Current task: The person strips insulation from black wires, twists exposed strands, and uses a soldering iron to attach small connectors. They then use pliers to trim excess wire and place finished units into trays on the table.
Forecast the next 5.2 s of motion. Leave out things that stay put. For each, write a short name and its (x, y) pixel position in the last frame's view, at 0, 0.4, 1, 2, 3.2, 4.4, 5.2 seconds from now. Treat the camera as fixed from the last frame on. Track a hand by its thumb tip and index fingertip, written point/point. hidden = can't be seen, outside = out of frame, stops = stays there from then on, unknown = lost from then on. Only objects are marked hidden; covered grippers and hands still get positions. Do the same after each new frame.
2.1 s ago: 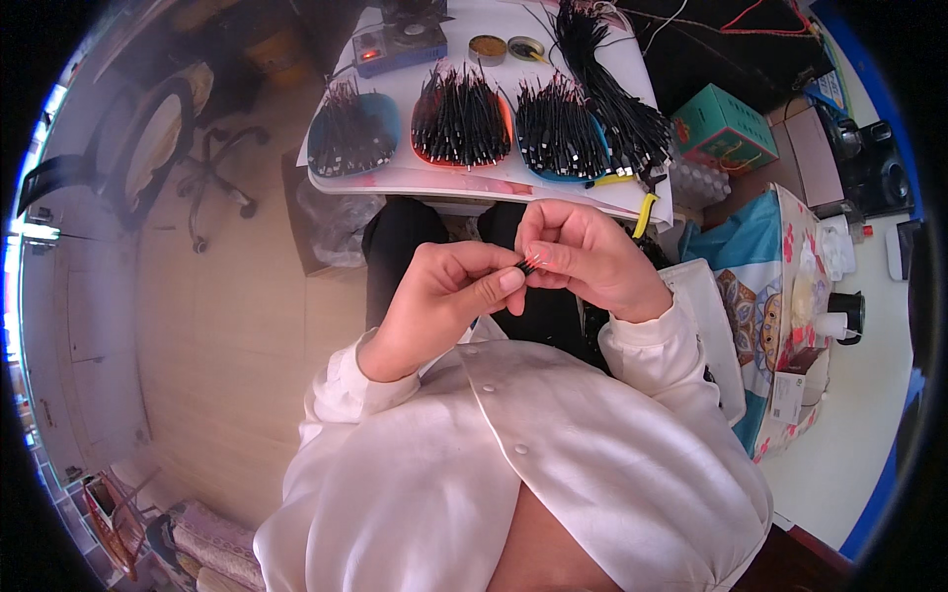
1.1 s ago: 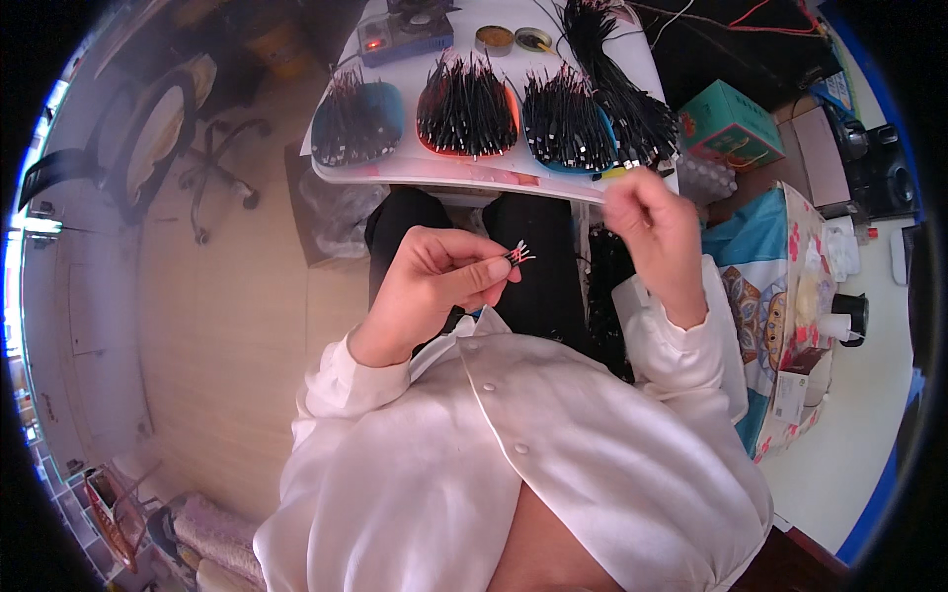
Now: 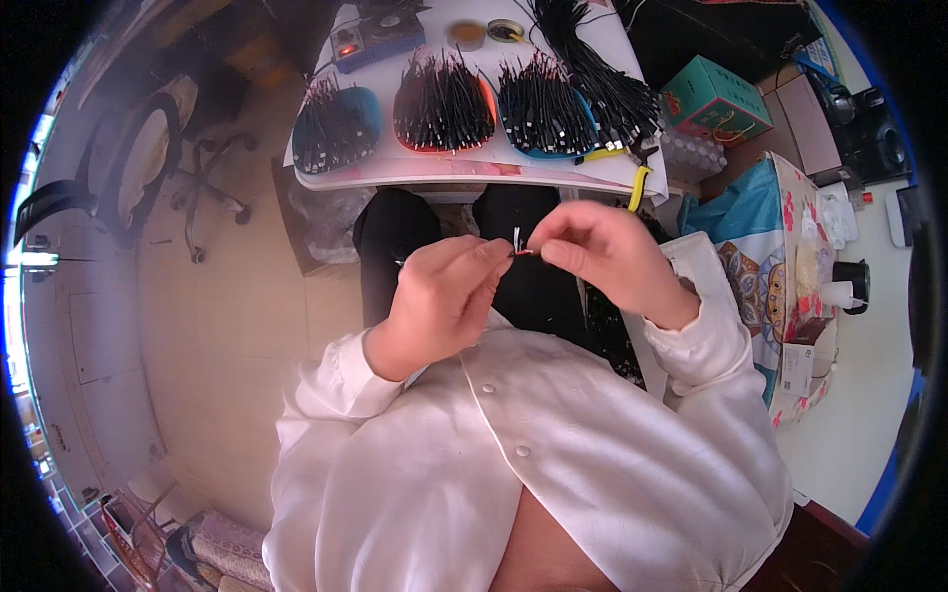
bundle of black cables with stripped ends: (514, 253) (516, 252) (517, 288) (502, 275) (508, 271) (516, 292) (479, 34)
left hand: (494, 264)/(504, 247) (496, 263)/(508, 251) (506, 294)/(517, 287) (483, 279)/(500, 274) (500, 276)/(513, 269) (508, 293)/(522, 290) (462, 43)/(468, 40)
right hand: (546, 255)/(540, 239) (542, 253)/(545, 238) (538, 291)/(534, 273) (541, 281)/(537, 257) (543, 276)/(544, 250) (536, 304)/(535, 277) (514, 223)/(503, 192)

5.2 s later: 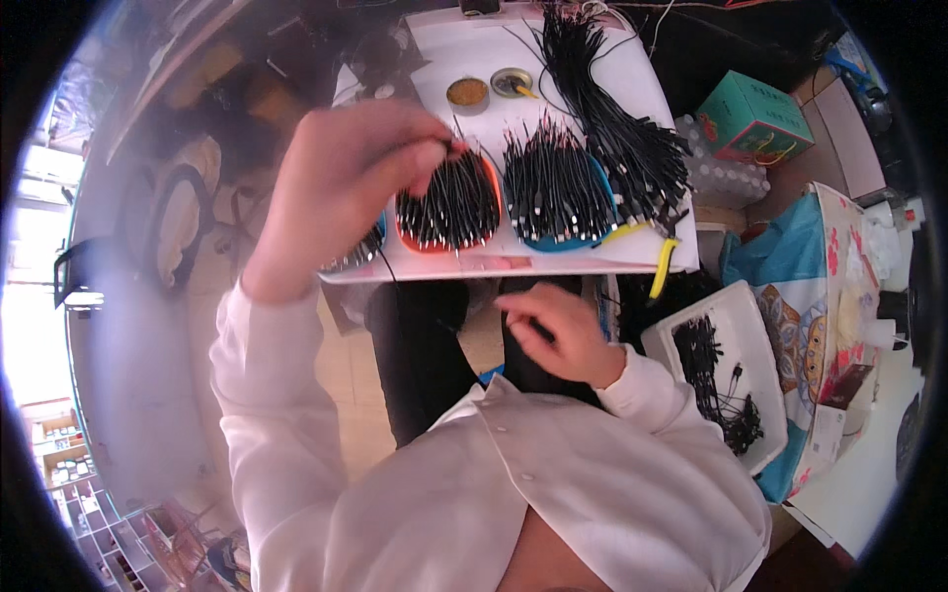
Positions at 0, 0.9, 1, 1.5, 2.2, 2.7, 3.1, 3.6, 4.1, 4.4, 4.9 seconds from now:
bundle of black cables with stripped ends: (446, 148) (472, 91) (472, 89) (476, 92) hidden hidden hidden hidden (403, 176) (568, 355) (809, 374)
left hand: (426, 167)/(436, 155) (465, 92)/(467, 87) (464, 91)/(466, 85) (470, 92)/(473, 90) (355, 99)/(357, 97) (359, 98)/(361, 99) (358, 96)/(360, 95) (358, 98)/(359, 94) (394, 175)/(398, 169) (586, 415)/(596, 373) (503, 349)/(519, 322)
right hand: (518, 332)/(504, 304) (514, 348)/(498, 316) (515, 347)/(498, 316) (514, 346)/(500, 315) (513, 344)/(499, 319) (517, 335)/(502, 317) (514, 341)/(501, 317) (512, 338)/(500, 317) (512, 315)/(502, 294) (512, 418)/(518, 349) (793, 396)/(787, 394)

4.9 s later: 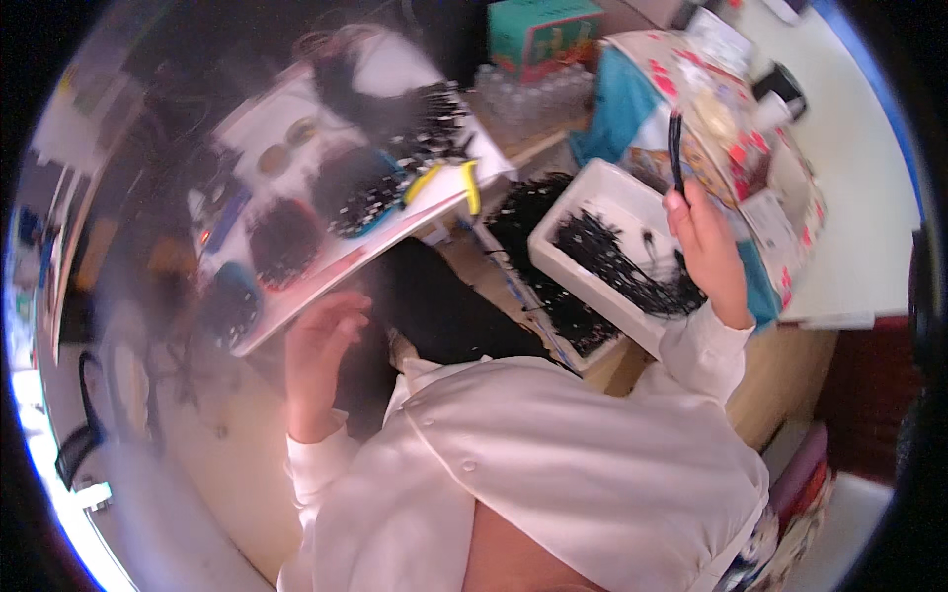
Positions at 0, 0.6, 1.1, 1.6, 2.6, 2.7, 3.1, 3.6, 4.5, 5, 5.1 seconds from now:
bundle of black cables with stripped ends: (678, 175) (585, 225) hidden hidden hidden hidden hidden hidden hidden hidden hidden
bundle of short black connector cables: hidden hidden (228, 283) (194, 323) (255, 305) (256, 308) (279, 318) (309, 300) (310, 325) stops
left hand: (350, 321)/(355, 294) (230, 291)/(227, 297) (228, 276)/(224, 286) (197, 325)/(194, 318) (241, 319)/(246, 304) (242, 321)/(247, 306) (274, 325)/(277, 313) (310, 307)/(310, 302) (310, 337)/(325, 337) (316, 336)/(329, 329) (311, 335)/(321, 327)
right hand: (675, 203)/(675, 209) (578, 221)/(596, 219) (351, 237)/(358, 230) (301, 210)/(311, 202) (299, 313)/(285, 302) (298, 314)/(287, 301) (292, 308)/(283, 297) (319, 301)/(316, 287) (319, 313)/(320, 309) (311, 319)/(314, 315) (307, 317)/(309, 314)

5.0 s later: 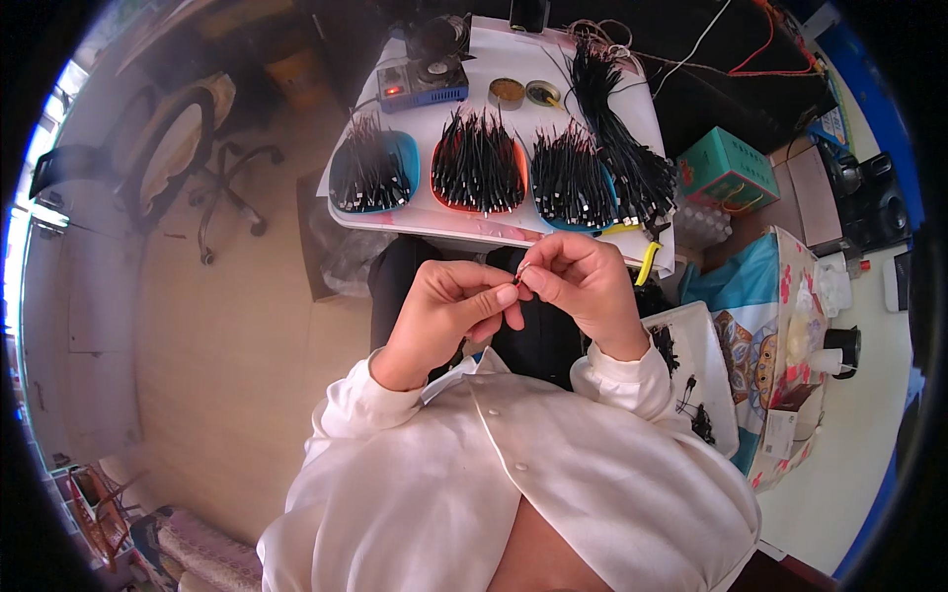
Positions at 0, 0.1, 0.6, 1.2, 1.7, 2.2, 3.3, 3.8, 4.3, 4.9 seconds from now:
bundle of short black connector cables: (515, 283) (511, 276) (518, 291) (525, 308) (502, 248) (484, 266) (539, 251) (545, 260) (548, 275) (538, 273)
left hand: (513, 289)/(526, 292) (509, 284)/(522, 285) (524, 296)/(532, 292) (525, 317)/(534, 311) (501, 246)/(511, 259) (478, 214)/(495, 216) (530, 250)/(546, 247) (533, 261)/(551, 257) (536, 278)/(549, 286) (538, 275)/(541, 289)
right hand: (528, 273)/(525, 270) (524, 268)/(521, 265) (534, 268)/(542, 262) (540, 291)/(520, 278) (580, 198)/(588, 200) (607, 228)/(602, 240) (558, 275)/(558, 258) (558, 265)/(562, 251) (570, 269)/(567, 265) (583, 234)/(577, 227)

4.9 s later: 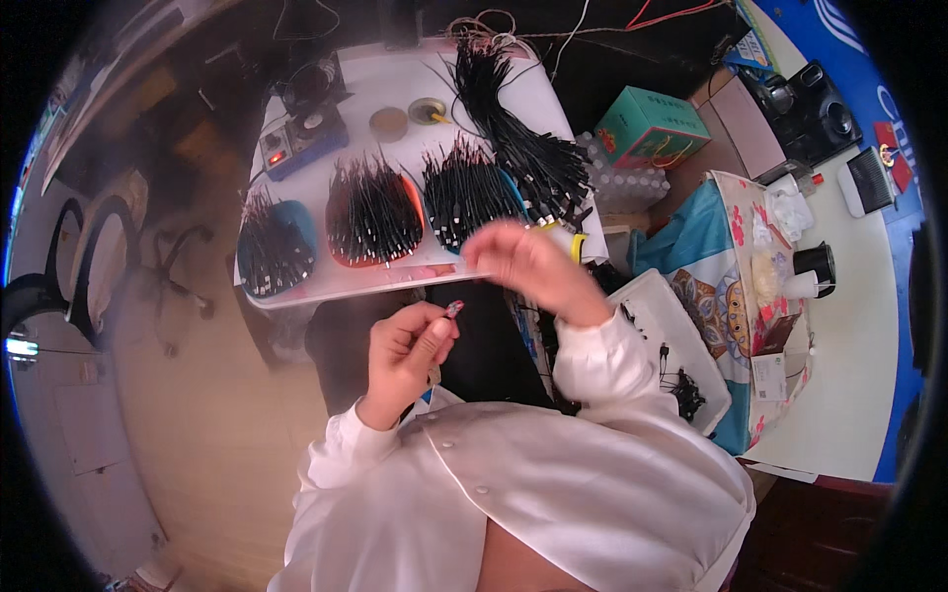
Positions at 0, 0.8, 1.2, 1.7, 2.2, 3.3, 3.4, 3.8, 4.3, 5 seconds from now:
bundle of short black connector cables: (447, 317) (402, 326) (424, 304) (314, 348) (351, 388) (400, 370) (409, 371) (446, 373) (503, 375) (354, 356)
long black USB cable: hidden (508, 123) (532, 281) (408, 431) (355, 334) (409, 318) (475, 299) (743, 316) (533, 361) (403, 402)
yellow-handled wire stripper: (570, 234) (570, 234) (570, 234) (570, 234) (570, 234) (570, 234) (570, 234) (570, 234) (570, 234) (616, 327)
left hand: (447, 320)/(455, 331) (399, 309)/(415, 317) (405, 251)/(425, 257) (305, 334)/(329, 334) (335, 350)/(361, 346) (370, 325)/(389, 325) (343, 312)/(366, 316) (414, 317)/(429, 318) (495, 390)/(508, 385) (352, 361)/(369, 367)
right hand: (488, 259)/(482, 251) (512, 124)/(522, 119) (543, 253)/(554, 250) (405, 349)/(403, 343) (364, 306)/(363, 297) (424, 322)/(420, 309) (525, 291)/(521, 279) (814, 342)/(806, 332) (591, 312)/(589, 307) (629, 370)/(611, 320)

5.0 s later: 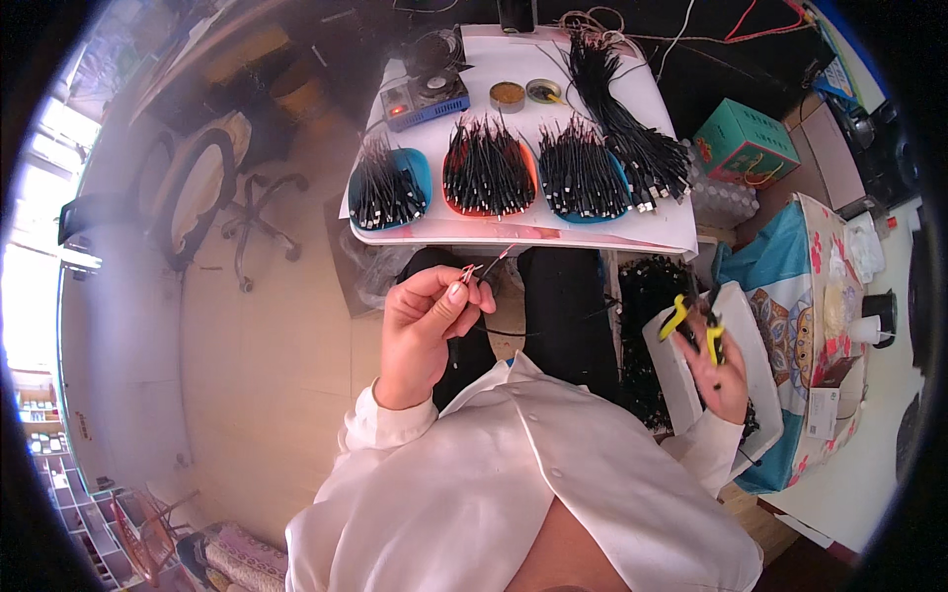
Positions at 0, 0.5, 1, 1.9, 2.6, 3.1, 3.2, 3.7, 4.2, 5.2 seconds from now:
bundle of short black connector cables: (464, 281) (406, 325) (428, 319) (427, 327) (473, 361) (453, 379) (454, 378) (450, 366) (459, 366) (463, 369)
long black USB cable: (501, 333) (435, 385) (447, 383) (448, 394) (483, 378) (507, 367) (507, 365) (474, 386) (499, 380) (490, 400)
yellow-handled wire stripper: (698, 315) (542, 306) (495, 318) (525, 334) (519, 319) (514, 312) (514, 311) (507, 312) (502, 303) (507, 318)
left hand: (461, 284)/(475, 294) (397, 331)/(417, 333) (419, 329)/(435, 328) (418, 334)/(436, 336) (476, 365)/(491, 361) (445, 382)/(461, 395) (443, 380)/(459, 394) (431, 362)/(447, 371) (443, 353)/(454, 366) (442, 355)/(452, 372)
right hand: (703, 361)/(694, 310) (551, 373)/(502, 302) (522, 370)/(464, 313) (520, 387)/(483, 339) (517, 359)/(466, 311) (521, 295)/(467, 310) (529, 288)/(466, 305) (467, 364)/(488, 263) (483, 304)/(493, 293) (499, 313)/(491, 300)

